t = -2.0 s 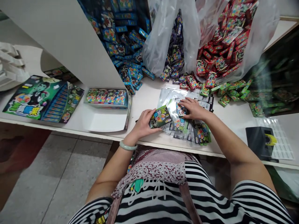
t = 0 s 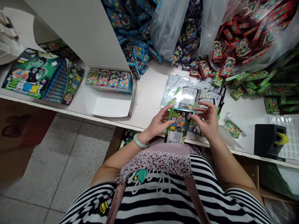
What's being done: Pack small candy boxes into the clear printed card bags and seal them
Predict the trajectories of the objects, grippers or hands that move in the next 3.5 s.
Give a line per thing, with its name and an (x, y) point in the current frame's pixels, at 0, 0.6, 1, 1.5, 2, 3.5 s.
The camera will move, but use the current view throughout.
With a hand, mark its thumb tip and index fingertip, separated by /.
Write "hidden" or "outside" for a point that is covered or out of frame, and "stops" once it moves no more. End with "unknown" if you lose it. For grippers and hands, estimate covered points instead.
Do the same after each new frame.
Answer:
left hand: (175, 122)/(174, 107) (177, 108)/(176, 101) (179, 109)/(177, 109) (177, 116)/(175, 116) (175, 111)/(174, 110) (179, 110)/(179, 112)
right hand: (189, 115)/(196, 105) (192, 112)/(193, 108) (186, 112)/(189, 111) (187, 119)/(187, 118) (213, 114)/(211, 108) (181, 109)/(185, 109)

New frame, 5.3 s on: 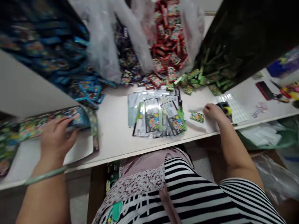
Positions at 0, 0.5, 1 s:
used white sticker backing sheet: (200, 119) (247, 90) (260, 131)
left hand: (83, 129)/(77, 116) (124, 120)/(126, 109) (127, 120)/(124, 115)
right hand: (203, 110)/(206, 110) (264, 105)/(264, 100) (268, 124)/(275, 122)

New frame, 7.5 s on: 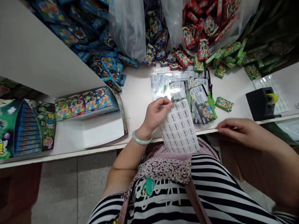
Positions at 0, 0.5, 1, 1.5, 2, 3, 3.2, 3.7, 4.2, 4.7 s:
sheet of oval stickers: (179, 128) (189, 131) (195, 131) (193, 131) (190, 130) (191, 129) (190, 129) (192, 130) (193, 130) (194, 127)
left hand: (172, 104)/(171, 106) (188, 103)/(186, 107) (193, 103)/(191, 107) (195, 105)/(193, 109) (188, 108)/(187, 107) (185, 109)/(184, 108) (182, 107)/(180, 111) (184, 109)/(183, 111) (185, 110)/(183, 112) (183, 107)/(180, 112)
right hand: (216, 127)/(216, 124) (199, 104)/(194, 103) (199, 105)/(195, 102) (195, 107)/(194, 104) (192, 107)/(190, 107) (189, 107)/(187, 108) (189, 108)/(186, 109) (185, 109)/(184, 110) (185, 108)/(183, 110) (189, 108)/(185, 105)

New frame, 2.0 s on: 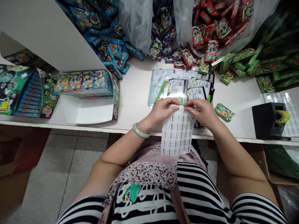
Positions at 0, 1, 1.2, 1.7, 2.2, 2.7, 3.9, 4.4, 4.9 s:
sheet of oval stickers: (178, 131) (179, 131) (178, 130) (178, 131) (179, 131) (181, 129) (232, 116) (229, 117) (229, 117)
stack of clear printed card bags: (182, 90) (182, 90) (182, 90) (182, 90) (182, 90) (182, 90) (182, 90) (185, 102) (180, 101)
left hand: (179, 107)/(179, 106) (175, 107)/(175, 106) (173, 105)/(170, 109) (174, 107)/(173, 109) (174, 108)/(172, 109) (172, 105)/(169, 109) (222, 89)/(223, 89) (180, 112)/(182, 100) (186, 114)/(182, 101)
right hand: (184, 108)/(183, 107) (181, 106)/(179, 108) (181, 108)/(178, 109) (176, 108)/(175, 109) (175, 106)/(174, 108) (180, 106)/(177, 104) (230, 122)/(226, 116) (198, 105)/(197, 91) (185, 102)/(190, 90)

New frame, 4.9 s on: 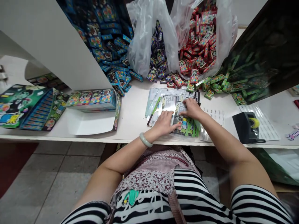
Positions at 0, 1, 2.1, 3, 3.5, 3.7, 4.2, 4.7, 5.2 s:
clear printed card bag: (179, 118) (163, 122) (164, 116) (166, 127) (168, 138) (169, 143) (170, 143) (171, 142) (166, 145)
left hand: (179, 124)/(175, 113) (160, 117)/(164, 112) (157, 115)/(162, 108) (159, 119)/(157, 106) (162, 130)/(163, 114) (163, 125)/(166, 120) (163, 123)/(164, 123) (167, 123)/(165, 123) (163, 128)/(164, 129)
right hand: (178, 114)/(181, 104) (170, 111)/(171, 102) (171, 109)/(172, 102) (170, 130)/(173, 124) (176, 127)/(177, 117) (180, 124)/(181, 124) (178, 124)/(182, 125) (176, 125)/(181, 124) (175, 127)/(178, 129)

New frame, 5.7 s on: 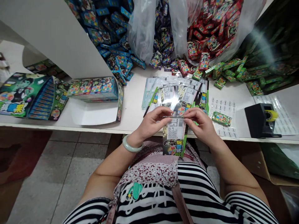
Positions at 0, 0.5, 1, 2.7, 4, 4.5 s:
clear printed card bag: (174, 136) (175, 133) (176, 132) (173, 134) hidden (160, 112)
left hand: (172, 119)/(172, 117) (170, 113)/(167, 113) (170, 113)/(168, 112) (174, 113)/(175, 109) unknown
right hand: (185, 119)/(184, 120) (226, 101)/(224, 99) (234, 106)/(231, 105) (180, 109)/(180, 106) outside outside

